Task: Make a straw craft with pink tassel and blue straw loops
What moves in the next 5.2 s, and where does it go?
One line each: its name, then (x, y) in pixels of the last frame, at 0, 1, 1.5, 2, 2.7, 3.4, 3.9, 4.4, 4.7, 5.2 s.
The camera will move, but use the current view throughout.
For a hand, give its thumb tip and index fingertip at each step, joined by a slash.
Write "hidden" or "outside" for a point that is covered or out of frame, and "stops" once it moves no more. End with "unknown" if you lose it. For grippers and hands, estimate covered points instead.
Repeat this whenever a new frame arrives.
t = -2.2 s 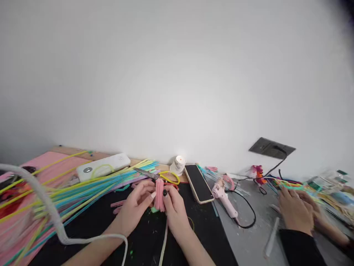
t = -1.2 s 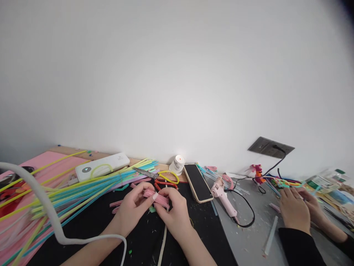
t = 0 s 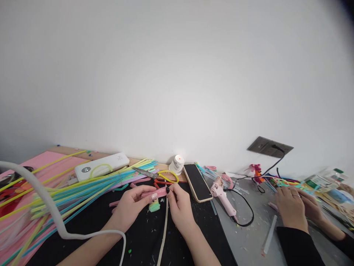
flat bundle of pink pipe cleaners: (157, 194) (151, 190) (142, 184) (139, 182) (141, 182) (142, 183) (143, 183) (145, 183) (142, 185) (142, 185)
scissors with red and yellow handles: (156, 177) (156, 176) (163, 174) (172, 183) (164, 192) (164, 192) (166, 193) (170, 186) (165, 192) (164, 192)
left hand: (157, 193)/(158, 190) (154, 190)/(153, 184) (149, 184)/(147, 180) (144, 181)/(143, 177) (144, 180)/(147, 178) (146, 182)/(151, 180) (147, 182)/(151, 181) (146, 181)/(150, 177) (145, 182)/(149, 180) (146, 183)/(150, 181)
right hand: (169, 189)/(169, 199) (176, 189)/(168, 176) (176, 190)/(173, 185) (169, 192)/(174, 194) (163, 207)/(174, 203) (168, 205)/(176, 206) (173, 203)/(179, 205) (171, 201)/(177, 196) (167, 204)/(175, 201) (165, 205)/(176, 203)

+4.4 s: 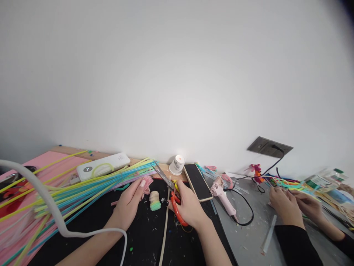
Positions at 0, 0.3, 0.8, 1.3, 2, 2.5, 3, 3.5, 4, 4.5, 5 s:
flat bundle of pink pipe cleaners: (145, 183) (143, 184) (143, 184) (142, 180) (138, 181) (137, 184) (140, 185) stops
scissors with red and yellow handles: (170, 185) (165, 192) (164, 192) (168, 186) (166, 187) (165, 189) (162, 193) (163, 193) (169, 188) (164, 192) (163, 193)
left hand: (146, 181)/(150, 177) (146, 182)/(150, 180) (146, 182)/(150, 180) (144, 179)/(145, 173) (145, 180)/(142, 174) (147, 183)/(145, 180) (148, 185)/(145, 185) (147, 185)/(147, 186) (148, 185)/(148, 185) unknown
right hand: (171, 201)/(177, 195) (167, 204)/(176, 200) (165, 204)/(177, 203) (169, 200)/(173, 193) (166, 200)/(176, 199) (165, 203)/(173, 201) (164, 209)/(173, 205) (165, 208)/(176, 206) (170, 199)/(178, 201) (165, 207)/(172, 201) (164, 208)/(173, 204)

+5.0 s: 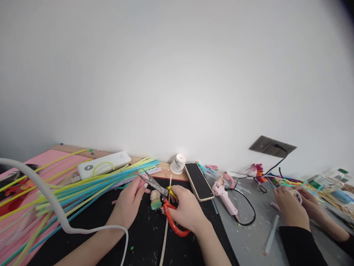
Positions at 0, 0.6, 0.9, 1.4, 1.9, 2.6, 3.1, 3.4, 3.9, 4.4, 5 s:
flat bundle of pink pipe cleaners: (142, 183) (142, 182) (142, 182) (143, 182) (151, 183) (160, 192) (158, 194) (159, 192) (164, 184) (166, 182) (166, 182)
left hand: (147, 183)/(148, 183) (146, 182)/(149, 182) (146, 183)/(149, 182) (147, 184)/(150, 182) (149, 184)/(154, 173) (155, 188)/(157, 187) (154, 190)/(157, 191) (152, 187)/(155, 187) (148, 180)/(148, 171) (149, 183)/(150, 182) (153, 183)/(152, 192)
right hand: (164, 208)/(174, 203) (166, 207)/(176, 205) (165, 206)/(176, 205) (172, 202)/(179, 205) (173, 195)/(175, 192) (165, 190)/(163, 191) (166, 192)/(162, 193) (172, 189)/(169, 181) (173, 186)/(167, 181) (175, 185)/(169, 180) (175, 185)/(170, 180)

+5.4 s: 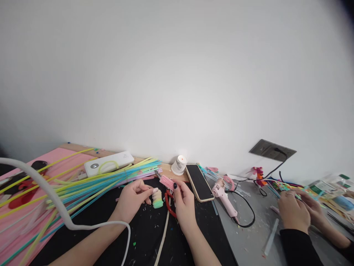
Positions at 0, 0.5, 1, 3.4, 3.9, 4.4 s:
flat bundle of pink pipe cleaners: (168, 182) (167, 183) (166, 183) hidden (156, 189) (157, 190)
pink hot glue gun: (223, 197) (223, 197) (223, 197) (221, 182) (186, 195) (185, 194)
left hand: (155, 188)/(147, 194) (154, 191)/(143, 187) (155, 190)/(146, 189) unknown
right hand: (176, 185)/(171, 181) (176, 185)/(170, 181) (175, 185)/(170, 182) (212, 183)/(211, 177) (179, 201)/(174, 185) (177, 199)/(173, 185)

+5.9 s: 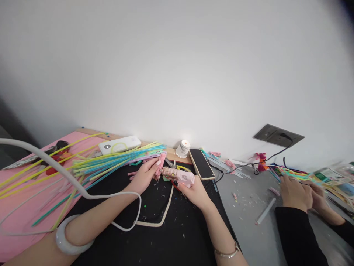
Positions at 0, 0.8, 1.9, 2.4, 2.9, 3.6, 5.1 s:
pink hot glue gun: (180, 176) (184, 175) (184, 174) (185, 173) (182, 176) (191, 169) (184, 175)
left hand: (161, 162)/(164, 157) (161, 162)/(165, 158) (164, 163)/(167, 161) (163, 163)/(167, 160) (165, 163)/(168, 162) (165, 165)/(169, 164) (165, 164)/(167, 162)
right hand: (176, 183)/(171, 173) (180, 181)/(175, 171) (180, 182)/(175, 172) (181, 180)/(176, 170) (179, 184)/(173, 175) (185, 174)/(181, 165) (181, 182)/(175, 172)

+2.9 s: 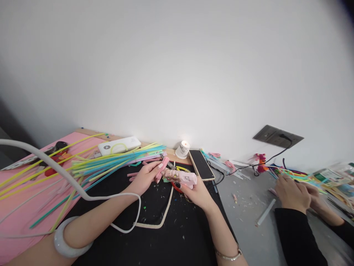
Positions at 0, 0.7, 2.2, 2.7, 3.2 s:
pink hot glue gun: (182, 177) (191, 170) (184, 176) (208, 161) (223, 170)
right hand: (179, 185)/(173, 176) (185, 175)/(180, 166) (181, 183)/(175, 173) (205, 168)/(206, 164) (217, 176)/(225, 172)

